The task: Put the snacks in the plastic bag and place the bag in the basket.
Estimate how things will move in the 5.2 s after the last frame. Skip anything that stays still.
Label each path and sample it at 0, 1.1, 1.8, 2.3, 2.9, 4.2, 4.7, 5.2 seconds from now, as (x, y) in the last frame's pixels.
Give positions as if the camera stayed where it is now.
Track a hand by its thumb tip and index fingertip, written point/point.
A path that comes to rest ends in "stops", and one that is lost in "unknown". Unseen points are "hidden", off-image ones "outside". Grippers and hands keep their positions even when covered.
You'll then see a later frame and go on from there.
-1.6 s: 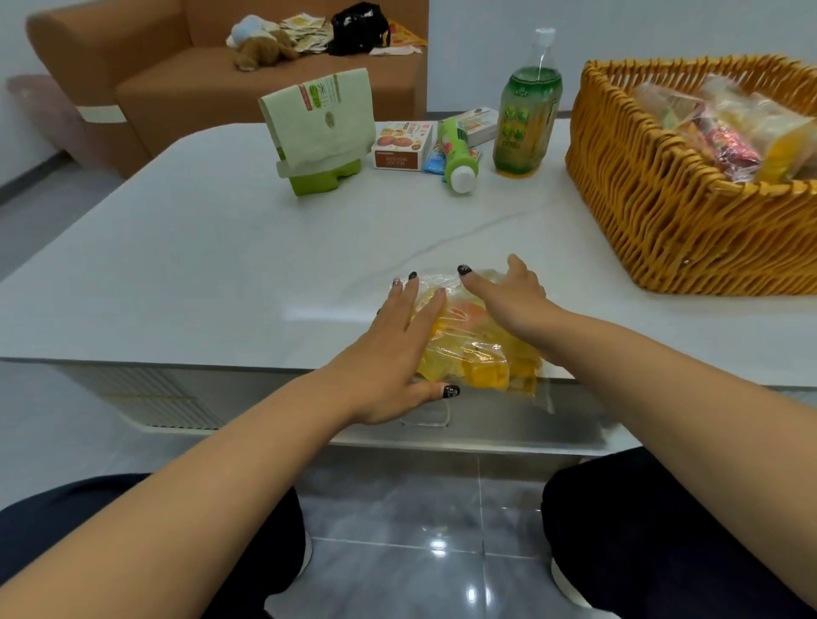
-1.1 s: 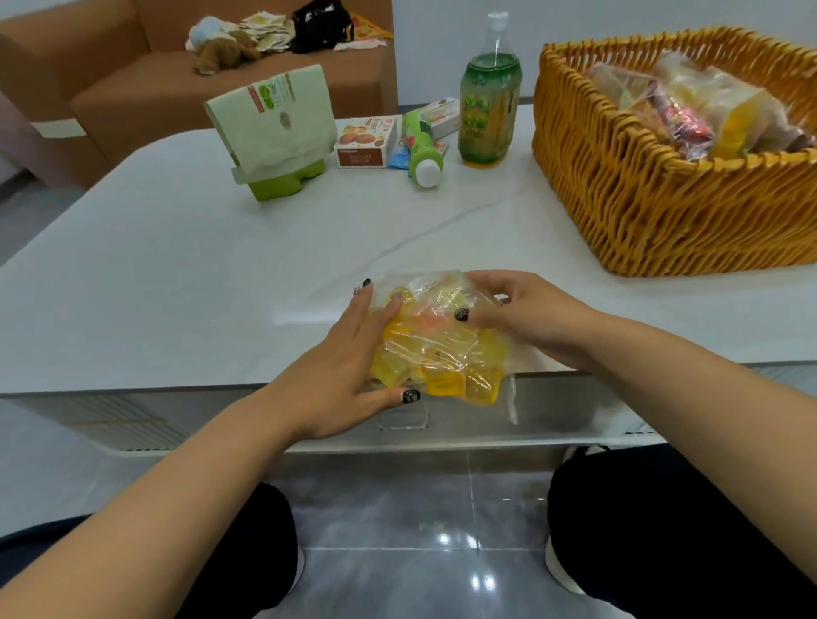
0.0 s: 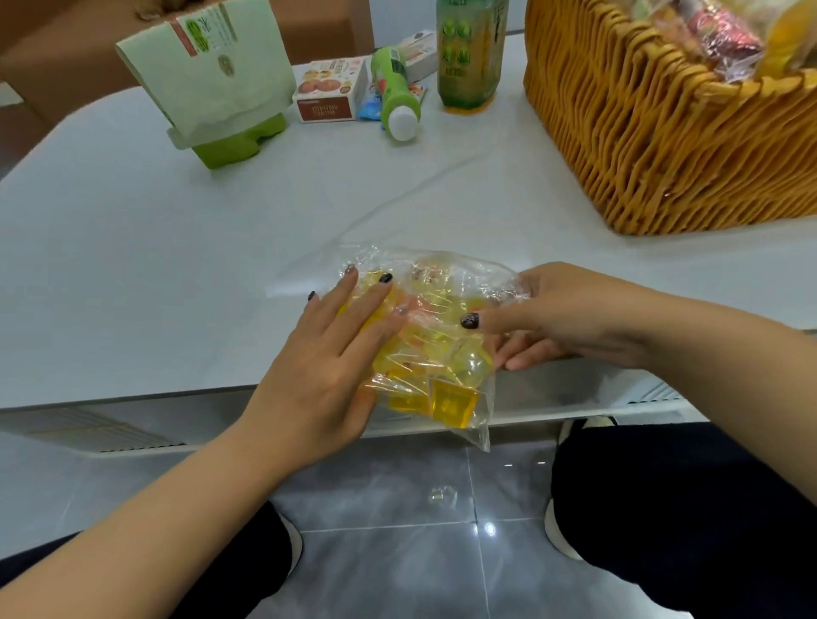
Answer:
clear plastic bag of jelly cups: (428, 345) (396, 315) (410, 282) (379, 357) (518, 313) (789, 33) (795, 72) (802, 83)
left hand: (367, 379)/(404, 307) (332, 277)/(331, 281) (336, 232)/(348, 231) (335, 284)/(333, 291) (537, 187)/(531, 201) (784, 45)/outside (782, 42)/outside (789, 45)/outside
right hand: (468, 329)/(489, 333) (466, 292)/(463, 281) (501, 269)/(490, 258) (436, 356)/(413, 306) (576, 340)/(546, 250) outside outside outside

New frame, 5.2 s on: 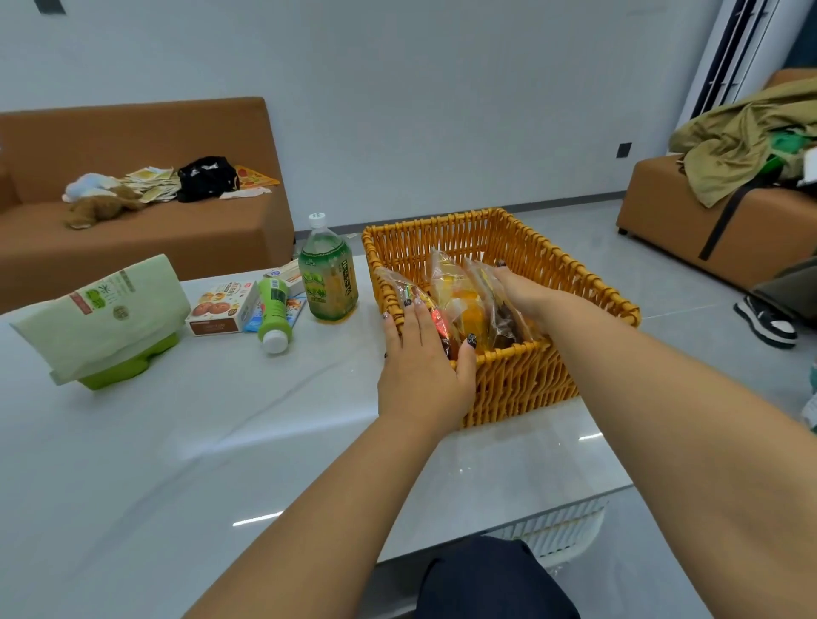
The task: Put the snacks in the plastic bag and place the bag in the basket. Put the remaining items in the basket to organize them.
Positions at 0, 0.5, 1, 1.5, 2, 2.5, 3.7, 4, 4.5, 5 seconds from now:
pale green snack pouch: (110, 322) (110, 322) (110, 322) (110, 322) (110, 322) (110, 322) (137, 304) (142, 301) (186, 216) (373, 148)
left hand: (466, 337)/(418, 298) (401, 348)/(393, 345) (197, 455)/(186, 403) (213, 409)/(190, 371) (205, 421)/(180, 390) (193, 392)/(160, 354) (109, 281)/(114, 287) (105, 289)/(110, 298) (148, 204)/(167, 194) (354, 153)/(363, 147)
right hand: (490, 264)/(489, 270) (463, 270)/(468, 274) (239, 433)/(264, 387) (257, 402)/(269, 364) (267, 434)/(286, 405) (228, 384)/(257, 354) (195, 265)/(215, 258) (186, 260)/(204, 260) (192, 213)/(192, 195) (388, 128)/(367, 138)

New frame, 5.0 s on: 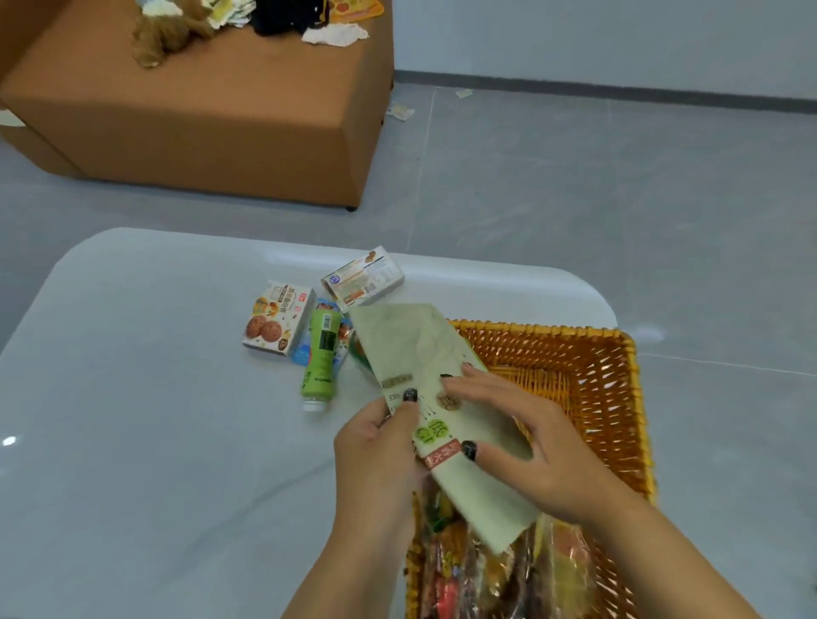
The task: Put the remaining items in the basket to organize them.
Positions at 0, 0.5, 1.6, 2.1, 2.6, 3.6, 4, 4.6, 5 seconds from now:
pale green snack pouch: (440, 415) (504, 382) (488, 394) (511, 370) (490, 370) (518, 373) stops
white oat cookie box: (278, 318) (278, 318) (278, 318) (278, 318) (278, 318) (282, 308) (285, 310) (351, 345) (371, 338)
left hand: (415, 401)/(432, 388) (516, 403)/(516, 386) (518, 422)/(516, 415) (499, 352)/(501, 357) (420, 347)/(430, 338) (302, 334)/(245, 304) (307, 336)/(240, 300) (362, 396)/(302, 315) (380, 380)/(324, 314)
right hand: (464, 441)/(440, 380) (543, 407)/(529, 397) (541, 410)/(500, 390) (532, 357)/(534, 343) (492, 367)/(491, 345) (394, 346)/(406, 311) (387, 344)/(404, 313) (387, 338)/(394, 326) (386, 348)/(405, 318)

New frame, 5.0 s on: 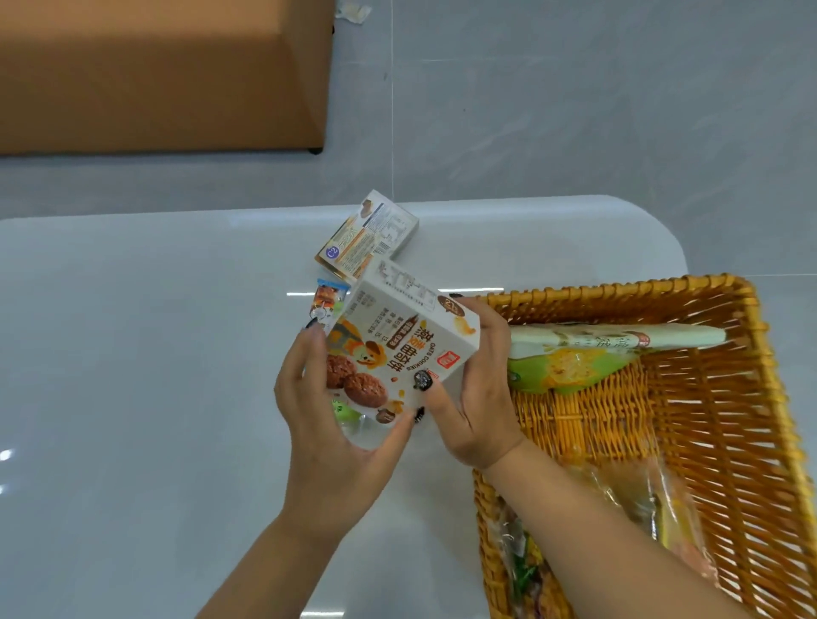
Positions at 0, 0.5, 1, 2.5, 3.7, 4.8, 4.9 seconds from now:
white oat cookie box: (393, 345) (393, 352) (387, 363) (760, 458) (687, 435) (551, 428) (560, 422)
white and brown C2 biscuit box: (368, 235) (368, 235) (342, 237) (600, 365) (543, 400) (557, 391) (563, 384)
left hand: (421, 409)/(319, 328) (360, 273)/(327, 220) (371, 273)/(318, 246) (595, 426)/(592, 382) (512, 403)/(517, 396) (523, 382)/(511, 378) (554, 405)/(521, 375)
right hand: (422, 363)/(438, 308) (430, 360)/(431, 322) (434, 354)/(433, 334) outside/(787, 440) (693, 482)/(734, 426) (560, 435)/(620, 372) (560, 422)/(621, 363)

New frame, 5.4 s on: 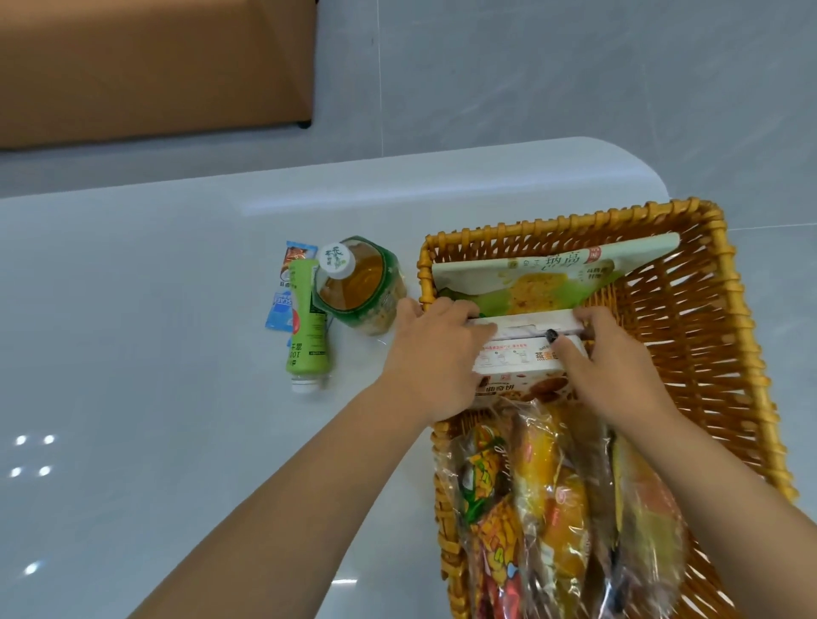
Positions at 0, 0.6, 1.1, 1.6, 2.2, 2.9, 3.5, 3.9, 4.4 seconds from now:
small lime green bottle with white cap: (308, 325) (308, 325) (283, 318) (297, 409) (314, 415) (323, 406) (243, 350) (260, 427) (398, 436)
blue Nescafe coffee sachet: (287, 287) (287, 287) (287, 287) (287, 287) (288, 279) (257, 341) (183, 360) (207, 282) (567, 343)
blue Nescafe coffee sachet: hidden hidden (309, 308) (309, 308) (309, 308) (220, 329) (88, 336) (22, 246) (296, 336)
left hand: (482, 362)/(498, 313) (283, 345)/(256, 325) (312, 345)/(282, 339) (319, 452)/(284, 423) (318, 304)/(287, 296) (268, 344)/(257, 355) (209, 365)/(226, 331) (235, 319)/(257, 268) (382, 366)/(375, 335)
right hand: (555, 335)/(571, 308) (393, 339)/(391, 299) (378, 356)/(379, 304) (350, 389)/(290, 362) (368, 395)/(341, 363) (380, 422)/(362, 381) (258, 392)/(265, 356) (321, 337)/(324, 283) (597, 409)/(622, 350)

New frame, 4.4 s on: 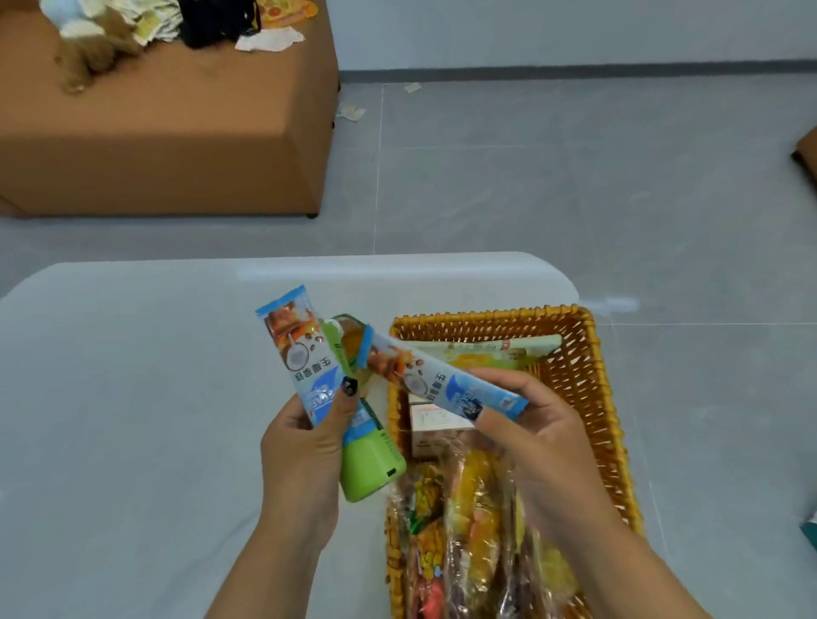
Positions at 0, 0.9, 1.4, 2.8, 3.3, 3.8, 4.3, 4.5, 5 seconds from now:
small lime green bottle with white cap: (357, 428) (440, 460) (456, 456) (492, 400) (499, 409) (488, 409) (485, 402) (494, 398) (562, 380)
blue Nescafe coffee sachet: (440, 379) (573, 407) (543, 395) (573, 423) (573, 423) (573, 423) hidden hidden hidden
blue Nescafe coffee sachet: (315, 365) (434, 391) (456, 392) (554, 384) (566, 386) (563, 393) (530, 397) (530, 397) hidden
left hand: (352, 388)/(351, 377) (457, 412)/(436, 403) (471, 415)/(461, 405) (503, 389)/(506, 383) (515, 408)/(524, 405) (507, 425)/(515, 397) (504, 412)/(515, 389) (511, 407)/(525, 384) (540, 385)/(576, 368)
right hand: (466, 420)/(463, 383) (567, 414)/(570, 398) (542, 423)/(545, 407) (588, 399)/(582, 384) (611, 330)/(631, 314) (565, 392)/(576, 377) (530, 407)/(537, 391) (530, 413)/(546, 396) (539, 408)/(557, 368)

